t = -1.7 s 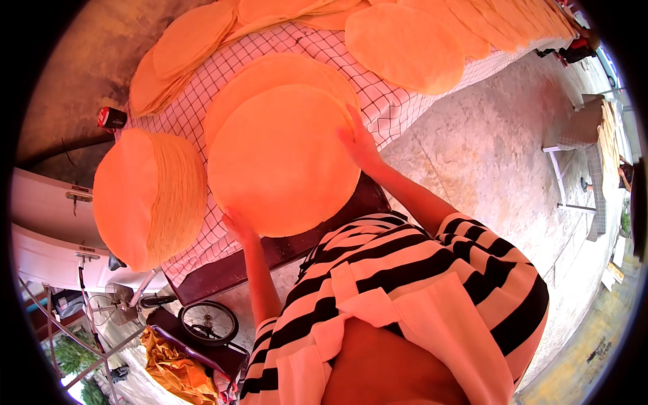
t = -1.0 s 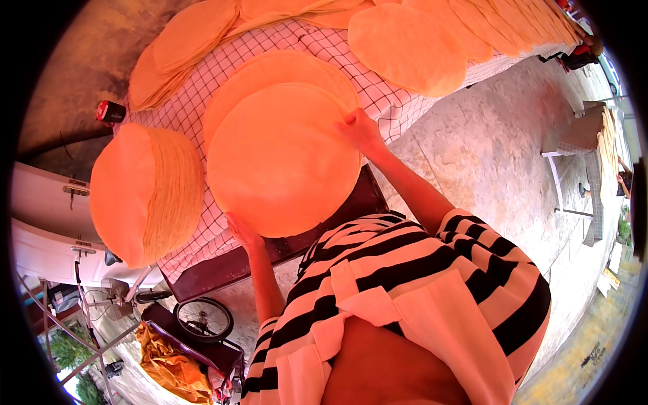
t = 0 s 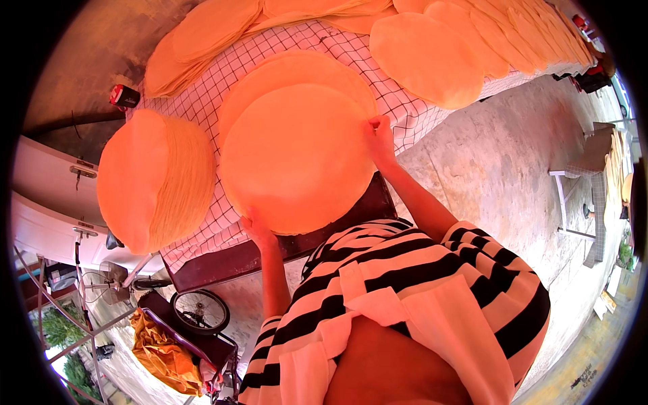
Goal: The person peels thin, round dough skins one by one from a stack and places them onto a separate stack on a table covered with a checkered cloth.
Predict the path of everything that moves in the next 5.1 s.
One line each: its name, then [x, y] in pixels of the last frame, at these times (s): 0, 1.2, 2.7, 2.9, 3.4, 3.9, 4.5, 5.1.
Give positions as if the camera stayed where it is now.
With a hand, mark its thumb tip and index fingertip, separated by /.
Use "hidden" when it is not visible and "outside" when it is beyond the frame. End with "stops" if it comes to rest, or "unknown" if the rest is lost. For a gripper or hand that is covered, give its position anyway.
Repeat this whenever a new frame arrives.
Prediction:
batch of round dough skins: [297, 158] [319, 132] stops
left hand: [249, 207]/[252, 203] [263, 172]/[253, 170] [252, 145]/[246, 155] [248, 149]/[243, 157] stops
right hand: [364, 124]/[373, 124] [387, 124]/[390, 129] [392, 129]/[392, 130] [390, 130]/[399, 123] [389, 132]/[397, 127] [384, 125]/[395, 129] [386, 122]/[394, 123] [385, 129]/[392, 122]

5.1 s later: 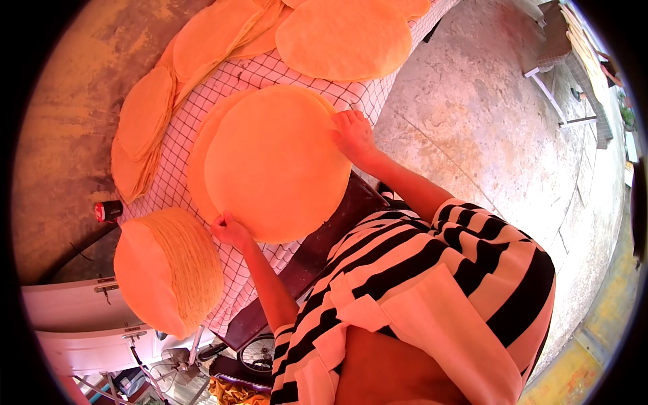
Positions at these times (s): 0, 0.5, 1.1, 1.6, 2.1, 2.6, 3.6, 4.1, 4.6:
batch of round dough skins: [277, 163] [278, 163] [278, 163] [277, 161] [280, 161] [288, 152] [283, 166] [275, 169] [275, 173]
left hand: [226, 213]/[226, 218] [226, 212]/[226, 218] [226, 213]/[226, 218] [229, 210]/[229, 217] [233, 210]/[229, 220] [250, 204]/[243, 215] [240, 216]/[240, 215] [232, 220]/[233, 220] [226, 224]/[235, 226]
right hand: [334, 130]/[336, 120] [328, 124]/[333, 118] [332, 118]/[337, 114] [334, 113]/[340, 112] [339, 132]/[344, 136] [351, 124]/[349, 125] [344, 153]/[340, 150] [334, 158]/[334, 154] [320, 127]/[331, 124]

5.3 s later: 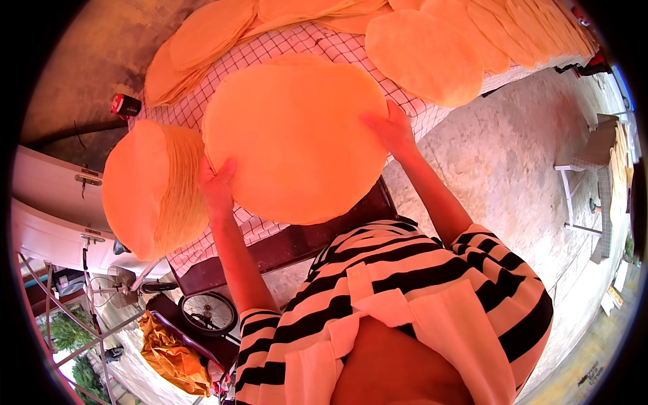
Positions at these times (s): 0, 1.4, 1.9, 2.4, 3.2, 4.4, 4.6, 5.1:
batch of round dough skins: [296, 142] [336, 211] [293, 105] [311, 139] [303, 145] [119, 179] [115, 184] [142, 189]
left hand: [233, 158]/[227, 146] [218, 220]/[251, 190] [215, 171]/[227, 148] [270, 199]/[259, 186] [270, 200]/[268, 204] [80, 237]/[73, 224] [103, 251]/[100, 244] [141, 249]/[141, 247]
right hand: [365, 116]/[372, 112] [394, 140]/[372, 140] [372, 90]/[365, 75] [369, 139]/[373, 137] [366, 140]/[375, 143] [116, 62]/[118, 50] [120, 110]/[122, 97] [147, 129]/[152, 118]

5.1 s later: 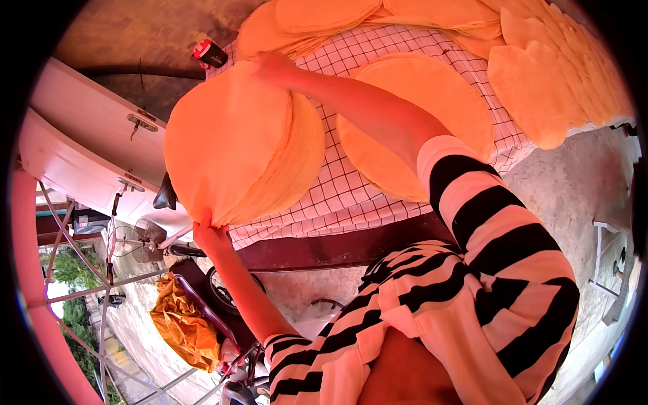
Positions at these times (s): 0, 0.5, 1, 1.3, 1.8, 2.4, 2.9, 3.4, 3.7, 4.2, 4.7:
left hand: [206, 210]/[205, 208] [234, 213]/[208, 201] [260, 200]/[236, 185] [217, 206]/[207, 202] [195, 119]/[179, 111] [208, 134]/[200, 121] [307, 192]/[292, 178] [433, 183]/[431, 171] [438, 180]/[437, 170] [434, 176]/[435, 174] [433, 168]/[434, 159]
right hand: [252, 77]/[258, 69] [238, 90]/[235, 75] [249, 104]/[245, 87] [249, 158]/[242, 143] [278, 198]/[253, 176] [352, 182]/[349, 156] [471, 165]/[470, 166] [459, 170]/[458, 170] [458, 171]/[459, 169] [454, 174]/[457, 173] [448, 170]/[446, 172]

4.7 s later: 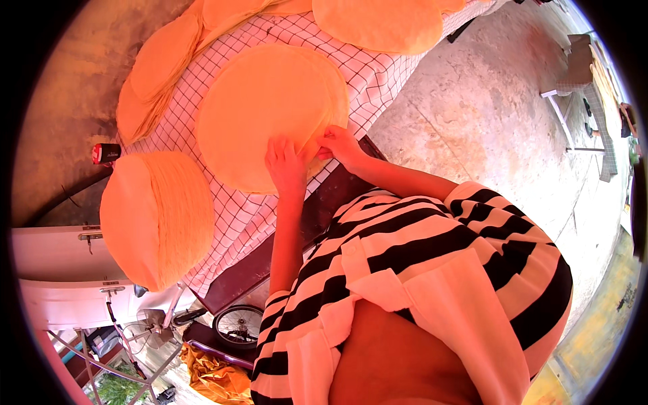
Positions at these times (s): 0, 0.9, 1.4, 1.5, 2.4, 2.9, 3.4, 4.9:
thin round dough skins: [266, 116] [263, 118] [262, 117] [262, 117] [261, 119] [261, 118] [261, 118] [200, 99]
left hand: [296, 148]/[290, 141] [281, 157]/[283, 153] [305, 148]/[297, 141] [306, 148]/[297, 141] [299, 147]/[295, 143] [299, 141]/[297, 140] [302, 141]/[299, 142] [172, 84]/[171, 84]

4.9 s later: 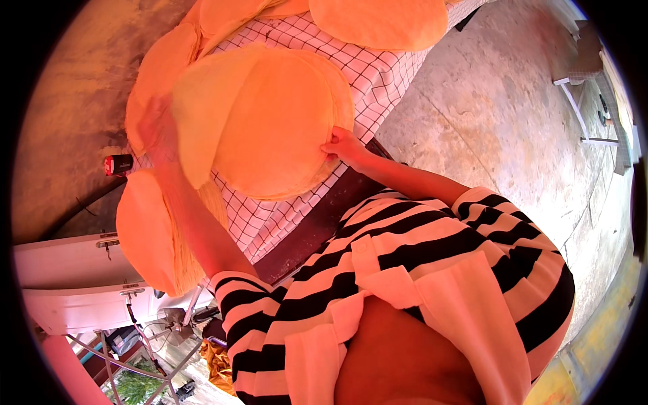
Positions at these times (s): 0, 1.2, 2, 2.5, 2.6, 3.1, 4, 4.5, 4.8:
thin round dough skins: [208, 106] [265, 119] [265, 120] [253, 113] [262, 130] [265, 121] [262, 122] [236, 109] [171, 116]
thin round dough skin: hidden hidden hidden hidden hidden hidden [320, 110] [291, 117] [268, 126]
left hand: [176, 99]/[174, 98] [307, 148]/[300, 142] [288, 157]/[288, 154] [281, 144]/[277, 137] [305, 147]/[301, 138] [306, 145]/[302, 133] [304, 143]/[299, 139] [202, 117]/[203, 125] [131, 95]/[129, 101]
right hand: [322, 146]/[321, 141] [319, 135]/[318, 135] [333, 118]/[344, 113] [329, 121]/[335, 113] [327, 122]/[335, 113] [324, 127]/[330, 127] [310, 133]/[317, 134] [317, 132]/[321, 134] [316, 134]/[319, 135]

